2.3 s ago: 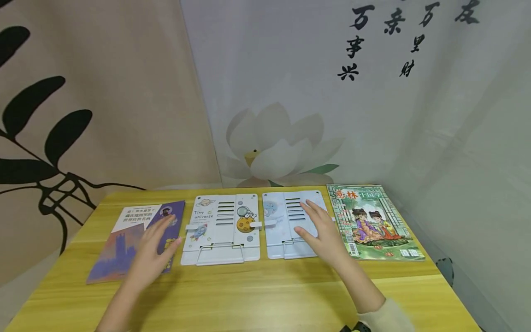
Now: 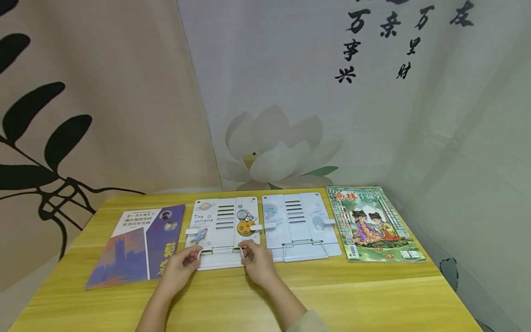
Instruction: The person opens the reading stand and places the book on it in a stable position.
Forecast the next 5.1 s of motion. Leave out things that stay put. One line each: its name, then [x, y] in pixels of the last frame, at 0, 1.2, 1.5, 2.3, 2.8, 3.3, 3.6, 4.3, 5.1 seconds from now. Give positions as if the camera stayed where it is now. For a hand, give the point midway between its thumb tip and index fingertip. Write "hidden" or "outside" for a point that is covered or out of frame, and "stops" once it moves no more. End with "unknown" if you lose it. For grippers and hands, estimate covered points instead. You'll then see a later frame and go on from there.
white reading stand with astronaut print: [225, 231] [223, 232] [224, 232] [224, 232] [223, 231] [223, 228] [223, 225] [221, 223] [216, 225]
left hand: [197, 255] [187, 237] [185, 219] [192, 213] [192, 214] [192, 210] [189, 208] [184, 206] [183, 194]
right hand: [235, 253] [249, 229] [254, 213] [249, 210] [249, 212] [249, 209] [250, 206] [252, 203] [248, 209]

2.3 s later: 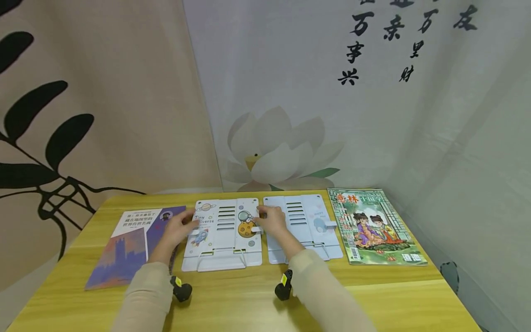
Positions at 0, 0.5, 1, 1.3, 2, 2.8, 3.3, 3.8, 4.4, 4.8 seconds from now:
white reading stand with astronaut print: [225, 233] [224, 232] [224, 229] [224, 226] [222, 224] [218, 226] [214, 226] [209, 227] [206, 231] [204, 231]
left hand: [193, 214] [193, 215] [192, 211] [190, 209] [185, 206] [185, 195] [184, 186] [189, 181] [201, 192] [199, 193]
right hand: [251, 212] [250, 214] [250, 210] [251, 207] [253, 205] [250, 210] [241, 223] [223, 235] [207, 241] [211, 242]

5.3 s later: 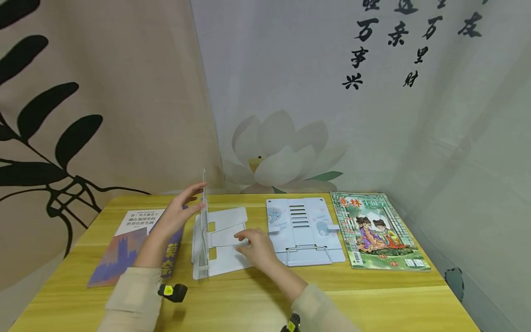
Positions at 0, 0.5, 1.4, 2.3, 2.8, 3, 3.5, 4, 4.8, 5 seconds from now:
white reading stand with astronaut print: [207, 232] [207, 232] [210, 232] [221, 231] [222, 231] [222, 229] [221, 227] [222, 228] [220, 235] [220, 235]
left hand: [201, 193] [201, 192] [210, 192] [236, 198] [235, 193] [232, 185] [234, 177] [234, 178] [212, 184] [206, 184]
right hand: [230, 242] [230, 247] [231, 242] [233, 241] [233, 238] [236, 233] [231, 230] [227, 233] [246, 228] [248, 224]

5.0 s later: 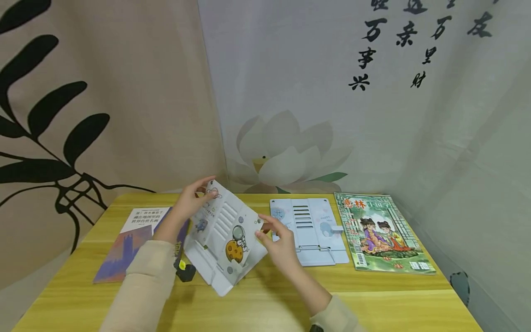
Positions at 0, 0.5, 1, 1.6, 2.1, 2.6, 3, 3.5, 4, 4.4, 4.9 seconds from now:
white reading stand with astronaut print: [224, 234] [223, 232] [226, 226] [228, 217] stops
left hand: [211, 184] [196, 187] [191, 189] [192, 184] [191, 184] [167, 195] [139, 212] [115, 230] [110, 240] [113, 239] unknown
right hand: [252, 224] [257, 210] [258, 197] [257, 187] [257, 186] [239, 202] [211, 227] [183, 250] [175, 258] [170, 259] [171, 263]

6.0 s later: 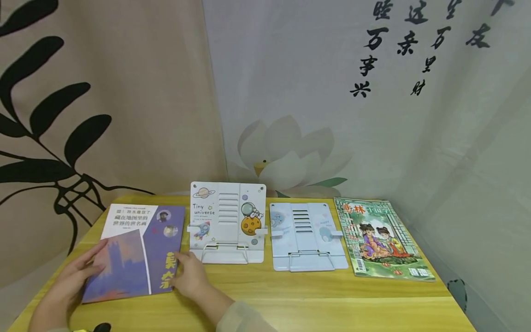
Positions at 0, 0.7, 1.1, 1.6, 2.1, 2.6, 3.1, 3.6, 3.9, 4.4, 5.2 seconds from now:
purple and white art book: [135, 250] [138, 242] [152, 231] [167, 211] [192, 185] [212, 173] [225, 177] [229, 185] [232, 188] [233, 188] [227, 206]
left hand: [105, 251] [102, 244] [113, 232] [127, 212] [152, 186] [176, 171] [188, 170] [194, 176] [196, 177] [198, 176] [193, 197]
right hand: [166, 267] [172, 258] [188, 241] [206, 217] [228, 192] [244, 177] [252, 179] [255, 187] [256, 192] [258, 192] [252, 205]

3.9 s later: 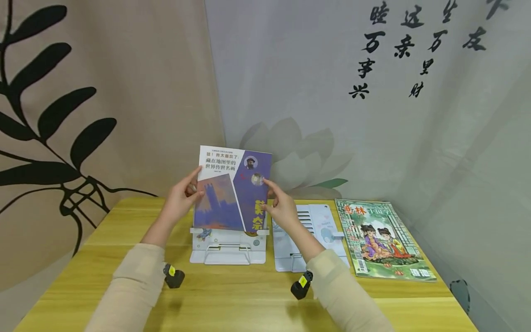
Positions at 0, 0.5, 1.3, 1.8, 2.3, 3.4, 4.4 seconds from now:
purple and white art book: [233, 189] [234, 189] [228, 207] [227, 216] stops
left hand: [198, 179] [200, 177] [195, 198] [193, 206] [191, 199] [268, 236] [286, 258]
right hand: [257, 193] [259, 193] [253, 206] [252, 212] [261, 209] [315, 235] [324, 258]

